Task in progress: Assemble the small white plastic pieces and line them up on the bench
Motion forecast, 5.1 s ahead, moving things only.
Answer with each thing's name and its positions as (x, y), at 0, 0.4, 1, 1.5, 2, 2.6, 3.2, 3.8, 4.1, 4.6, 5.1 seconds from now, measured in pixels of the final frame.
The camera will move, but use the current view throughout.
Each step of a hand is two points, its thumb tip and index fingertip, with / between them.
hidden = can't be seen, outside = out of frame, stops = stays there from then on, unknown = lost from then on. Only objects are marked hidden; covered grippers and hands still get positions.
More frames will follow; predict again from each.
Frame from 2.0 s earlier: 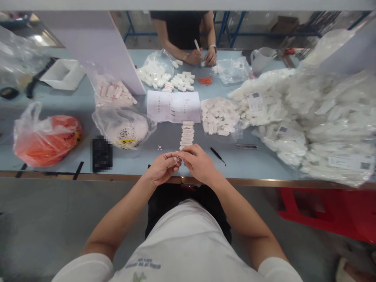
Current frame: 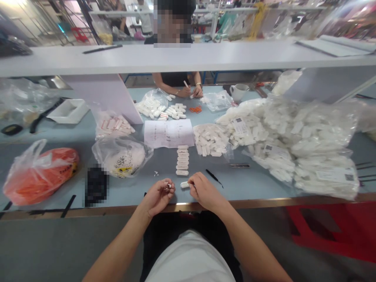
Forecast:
black tweezers: (214, 178) (214, 178) (214, 178) (214, 178) (214, 178) (214, 178) (214, 178) (211, 174) (205, 174) stops
left hand: (171, 184)/(169, 185) (174, 182)/(171, 187) (185, 188)/(179, 194) (183, 189)/(180, 189) (187, 189)/(185, 182) (187, 188)/(186, 184) (187, 189)/(185, 184) (187, 188)/(184, 183) (187, 188)/(184, 181) (187, 188)/(185, 184) (187, 188)/(186, 184)
right hand: (193, 184)/(189, 187) (194, 183)/(193, 187) (187, 190)/(183, 191) (195, 188)/(192, 188) (198, 182)/(196, 184) (197, 182)/(196, 185) (201, 183)/(194, 180) (210, 171)/(211, 172) (201, 173)/(200, 172) (198, 175)/(198, 177) (196, 175)/(197, 178)

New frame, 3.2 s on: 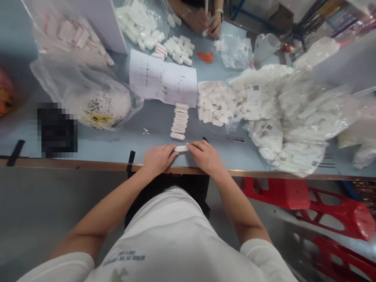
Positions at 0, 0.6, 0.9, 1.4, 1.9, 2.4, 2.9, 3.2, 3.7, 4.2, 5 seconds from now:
black tweezers: (207, 141) (209, 142) (202, 142) (199, 143) (197, 143) (196, 143) (194, 142) (201, 141) (181, 156) (184, 154) (198, 145)
left hand: (177, 153)/(175, 147) (176, 152)/(173, 147) (177, 152)/(173, 145) (178, 152)/(175, 147) (178, 152)/(175, 148) (178, 153)/(175, 149) (178, 152)/(175, 149) (176, 150)/(171, 144) (161, 132)/(177, 140) (169, 137)/(178, 142) (177, 152)/(174, 147)
right hand: (194, 150)/(186, 145) (210, 140)/(210, 140) (199, 140)/(196, 139) (193, 141)/(192, 143) (191, 141)/(190, 144) (189, 141)/(188, 144) (189, 141)/(188, 143) (196, 139)/(194, 142) (181, 154)/(172, 149) (180, 154)/(176, 151) (191, 145)/(190, 144)

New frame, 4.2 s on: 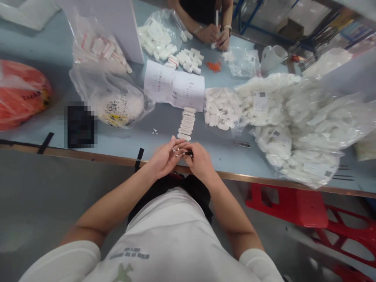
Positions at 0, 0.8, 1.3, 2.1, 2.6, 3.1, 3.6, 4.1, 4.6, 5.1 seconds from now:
black tweezers: (189, 154) (203, 146) (198, 147) (192, 148) (197, 149) (205, 145) (203, 144) (202, 144) (200, 145) (208, 144)
left hand: (176, 136)/(184, 142) (183, 152)/(180, 148) (183, 153)/(180, 148) (183, 153)/(181, 149) (183, 153)/(180, 149) (183, 153)/(180, 149) (184, 153)/(180, 149) (183, 153)/(180, 150) (183, 153)/(180, 150) (181, 149)/(177, 143)
right hand: (186, 153)/(182, 150) (196, 146)/(195, 145) (194, 147)/(192, 147) (194, 149)/(189, 149) (196, 149)/(191, 146) (201, 142)/(200, 144) (198, 142)/(198, 143) (197, 142)/(197, 144) (193, 143)/(193, 145) (205, 141)/(200, 145)

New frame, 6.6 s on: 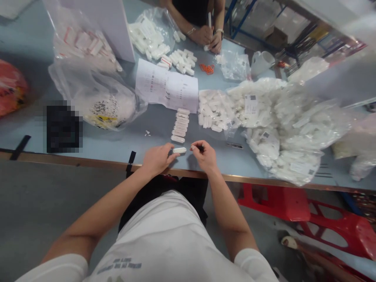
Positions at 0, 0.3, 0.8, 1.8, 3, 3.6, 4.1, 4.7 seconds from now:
black tweezers: (200, 148) (189, 149) (192, 149) (198, 148) (194, 148) (199, 147) (175, 159) (196, 152)
left hand: (177, 154)/(173, 149) (177, 155)/(175, 150) (178, 155)/(176, 151) (178, 155)/(176, 151) (178, 155)/(174, 152) (167, 138)/(168, 140) (160, 133)/(176, 141) (171, 142)/(171, 145)
right hand: (193, 147)/(191, 147) (188, 150)/(184, 150) (186, 151)/(183, 152) (192, 145)/(191, 148) (187, 146)/(186, 149) (195, 143)/(190, 147) (174, 155)/(168, 151) (190, 152)/(189, 151)

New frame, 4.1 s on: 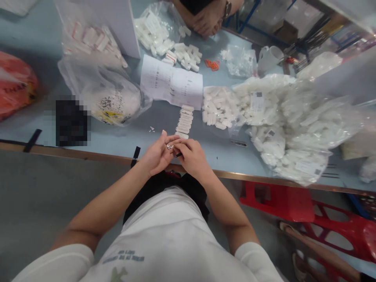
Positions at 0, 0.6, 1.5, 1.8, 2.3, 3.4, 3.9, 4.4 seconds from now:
black tweezers: (179, 154) (199, 148) (201, 142) (201, 145) (202, 145) (190, 147) (185, 149) (186, 153)
left hand: (164, 129)/(180, 137) (174, 137)/(174, 141) (180, 151)/(178, 147) stops
right hand: (178, 150)/(172, 147) (193, 148)/(192, 147) (196, 143)/(193, 142) (196, 147)/(193, 144) (195, 146)/(195, 145) (190, 148)/(186, 146) (189, 149)/(185, 149) (189, 152)/(184, 148)

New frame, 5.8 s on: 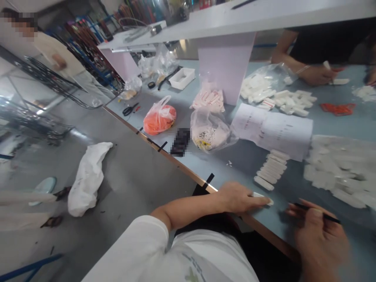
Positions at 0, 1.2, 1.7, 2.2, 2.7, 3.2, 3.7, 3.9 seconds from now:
black tweezers: (315, 211) (312, 211) (301, 202) (291, 199) (287, 199) (300, 204) (304, 204) (304, 206)
left hand: (259, 209)/(268, 200) (256, 207)/(267, 202) (259, 197)/(254, 185) (261, 197)/(254, 187) (261, 196)/(254, 188) (259, 196)/(254, 184) (248, 177)/(253, 173) (244, 173)/(249, 173)
right hand: (311, 204)/(299, 202) (299, 201)/(296, 204) (291, 195)/(289, 195) (281, 193)/(278, 194) (278, 194)/(273, 194) (287, 196)/(281, 196) (300, 198)/(290, 198) (300, 199)/(290, 198)

